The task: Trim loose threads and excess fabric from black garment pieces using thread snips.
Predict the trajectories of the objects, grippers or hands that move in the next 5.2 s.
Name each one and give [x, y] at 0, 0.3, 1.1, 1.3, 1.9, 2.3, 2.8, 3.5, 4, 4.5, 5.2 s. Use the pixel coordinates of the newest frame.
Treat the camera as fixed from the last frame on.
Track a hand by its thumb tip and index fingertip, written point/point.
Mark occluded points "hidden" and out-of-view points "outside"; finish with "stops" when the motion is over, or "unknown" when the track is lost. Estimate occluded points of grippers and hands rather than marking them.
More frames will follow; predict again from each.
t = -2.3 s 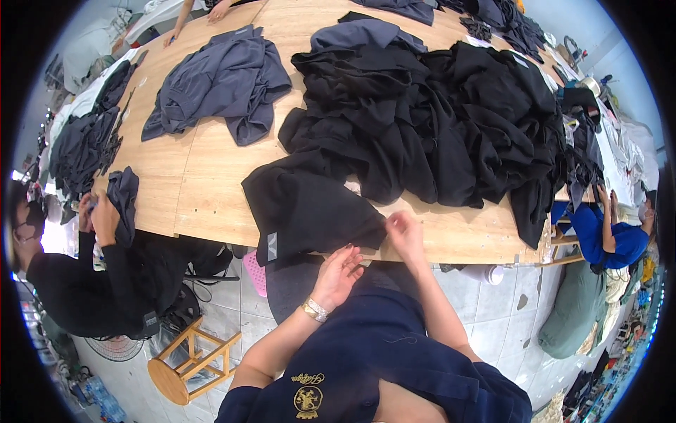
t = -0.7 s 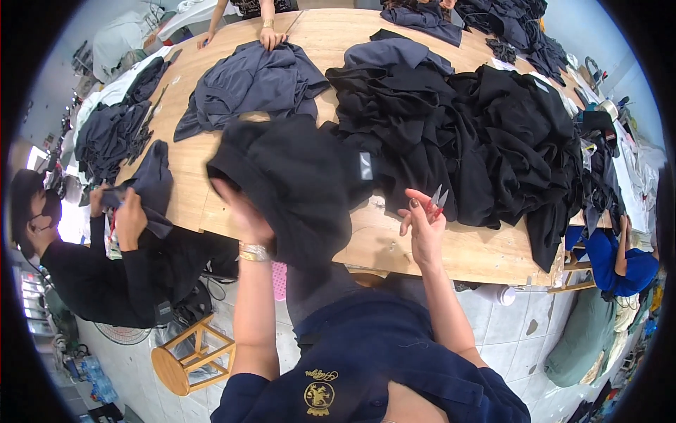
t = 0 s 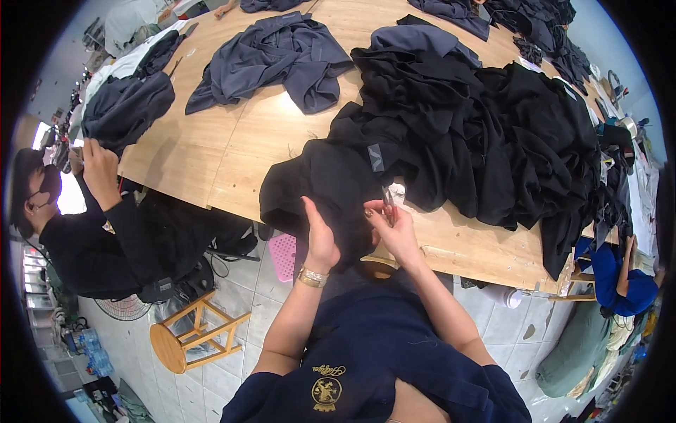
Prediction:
black garment with gray label: [322, 198] [321, 196] [334, 188] [334, 189] [337, 188] [333, 188] [333, 189] [332, 189] [334, 195] [333, 195] [327, 202]
red thread snips: [389, 205] [391, 209] [404, 212] [382, 248] [383, 212] [375, 211] [394, 195] [372, 214] [390, 198] [408, 197] [397, 199]
left hand: [308, 196]/[353, 188] [312, 203]/[318, 194] [343, 205]/[352, 209] [345, 206]/[346, 206] [337, 198]/[345, 208] [342, 202]/[355, 210] [353, 211]/[353, 229] [331, 200]/[343, 200] [313, 194]/[332, 196] [328, 195]/[347, 187] [361, 246]/[373, 239]
right hand: [367, 212]/[366, 208] [367, 213]/[364, 207] [378, 210]/[377, 208] [367, 224]/[366, 217] [374, 217]/[386, 214] [367, 218]/[389, 216] [371, 206]/[380, 208] [364, 221]/[382, 216] [377, 207]/[392, 208] [388, 209]/[398, 210] [372, 210]/[391, 209]

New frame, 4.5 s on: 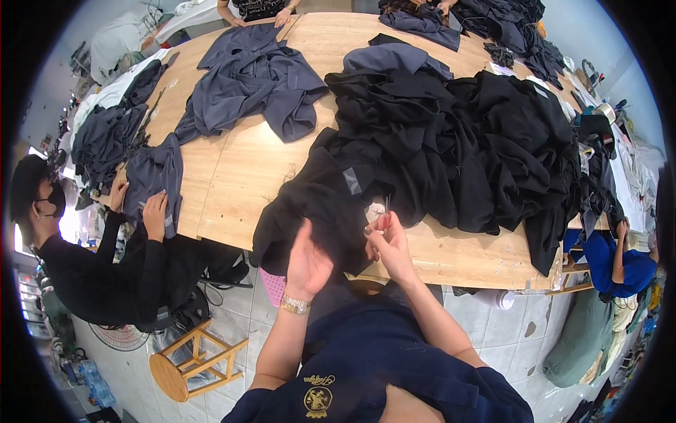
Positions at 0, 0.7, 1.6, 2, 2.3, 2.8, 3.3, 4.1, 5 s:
black garment with gray label: [313, 220] [309, 226] [328, 232] [324, 237] [322, 243] [322, 241] [331, 240] [335, 234] [321, 231]
red thread snips: [386, 215] [375, 217] [379, 217] [352, 241] [351, 245] [333, 250] [382, 207] [402, 216] [367, 213]
left hand: [308, 220]/[326, 211] [345, 266]/[357, 257] [302, 204]/[312, 204] [294, 208]/[303, 202] [291, 221]/[296, 213] [309, 222]/[308, 209] [302, 239]/[295, 226] [293, 257]/[293, 244] [276, 237]/[282, 230]
right hand: [367, 228]/[377, 228] [353, 230]/[370, 228] [360, 229]/[374, 225] [337, 263]/[350, 248] [339, 260]/[355, 253] [331, 261]/[350, 253] [371, 209]/[376, 215] [388, 223]/[396, 220] [339, 227]/[354, 223]

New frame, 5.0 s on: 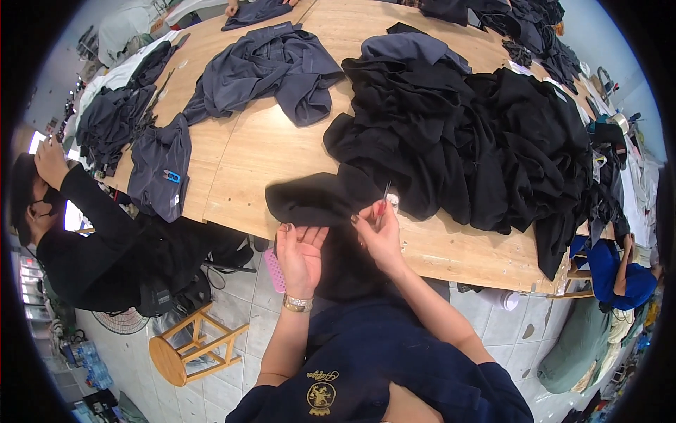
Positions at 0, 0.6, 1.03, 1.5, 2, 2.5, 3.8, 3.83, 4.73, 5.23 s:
red thread snips: [382, 205] [354, 208] [392, 212] [426, 198] [348, 230] [363, 208] [376, 219] [374, 218] [363, 232] [373, 222]
left hand: [287, 225]/[293, 218] [318, 237]/[319, 233] [329, 237]/[327, 229] [337, 238]/[335, 229] [348, 247]/[347, 233] [350, 247]/[325, 220] [323, 236]/[333, 234] [323, 236]/[334, 235] [329, 238]/[339, 240] [331, 237]/[338, 241]
right hand: [353, 218]/[368, 214] [334, 227]/[346, 219] [370, 217]/[380, 213] [394, 212]/[412, 211] [351, 232]/[353, 223] [350, 228]/[361, 216] [349, 241]/[367, 220] [349, 241]/[367, 220] [361, 238]/[373, 241] [361, 231]/[375, 229]

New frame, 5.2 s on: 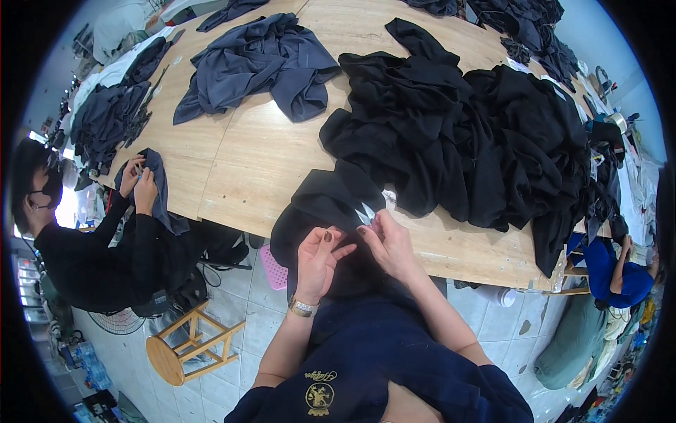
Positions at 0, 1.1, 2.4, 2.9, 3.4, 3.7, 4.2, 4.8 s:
black garment with gray label: [330, 219] [339, 232] hidden [343, 231] [344, 231] [343, 231] [344, 231] [334, 228]
red thread snips: [370, 219] [396, 205] [390, 227] [391, 226] [389, 226] [384, 227] [394, 210] [387, 209]
left hand: [327, 235]/[334, 238] [362, 200]/[361, 199] unknown
right hand: [358, 229]/[372, 226] [374, 219]/[383, 213] [385, 234]/[400, 232] [386, 233]/[403, 233] [384, 233]/[401, 232] [381, 233]/[398, 232] [372, 223]/[384, 215] [351, 225]/[376, 218]

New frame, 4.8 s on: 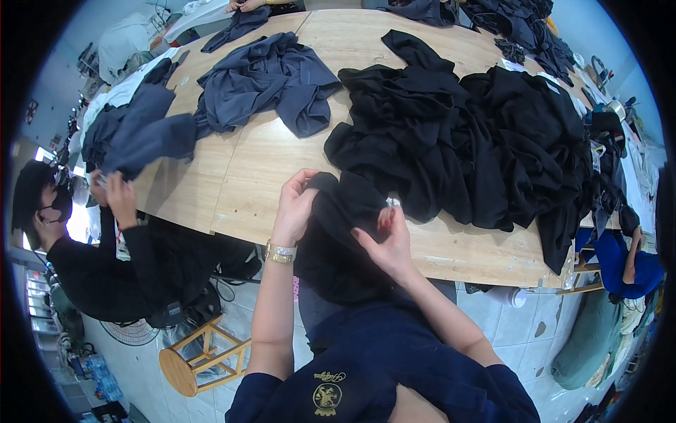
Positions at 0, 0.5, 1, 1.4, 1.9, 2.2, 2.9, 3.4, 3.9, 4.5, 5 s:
black garment with gray label: [340, 235] [322, 234] [317, 224] [368, 208] [369, 211] [362, 214] [375, 214] [375, 214] [374, 215] [373, 216] [379, 214]
red thread snips: [390, 215] [418, 187] [419, 173] [463, 219] [438, 193] [412, 172] [430, 192] [411, 221] [402, 224] [402, 223] [416, 222]
left hand: [318, 185]/[322, 175] [238, 193]/[239, 177] [225, 202]/[220, 186] [272, 249]/[283, 238] [340, 253]/[342, 228] [334, 214]/[338, 200] [385, 208]/[385, 216] [371, 203]/[369, 205] unknown
right hand: [357, 232]/[380, 224] [391, 201]/[403, 197] [392, 181]/[409, 173] [442, 227]/[454, 223] [420, 196]/[430, 191] [402, 190]/[411, 181] [404, 209]/[421, 207] [404, 227]/[423, 230] [396, 234]/[417, 232] [395, 234]/[417, 234] [400, 224]/[405, 215]

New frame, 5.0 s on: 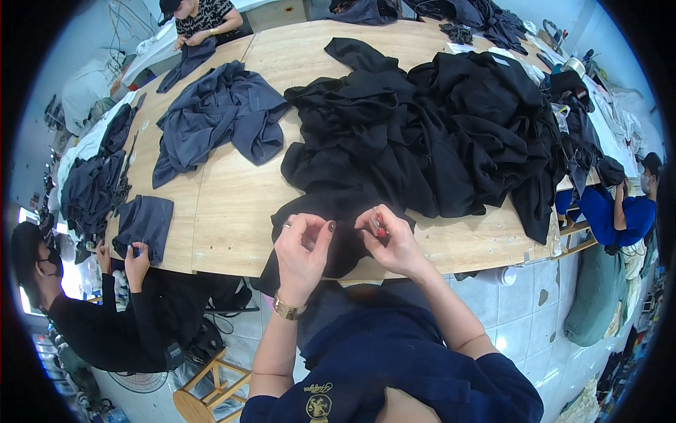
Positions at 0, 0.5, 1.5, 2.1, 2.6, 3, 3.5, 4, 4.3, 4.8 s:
red thread snips: [378, 228] [351, 291] [439, 205] [433, 203] [430, 204] [446, 178] [360, 222] [367, 218] [363, 246] [362, 245]
left hand: [326, 220]/[320, 225] [319, 232]/[330, 239] [285, 259]/[279, 258] [315, 251]/[314, 247] [315, 264]/[300, 251] [308, 243]/[315, 245] [310, 245]/[312, 242] [319, 230]/[323, 230] [323, 225]/[326, 225] [328, 228]/[330, 225]
right hand: [363, 234]/[365, 224] [352, 283]/[350, 277] [413, 203]/[425, 214] [408, 203]/[423, 217] [405, 204]/[420, 216] [415, 185]/[431, 195] [342, 238]/[351, 235] [354, 227]/[369, 230] [357, 250]/[373, 253] [355, 252]/[374, 250]

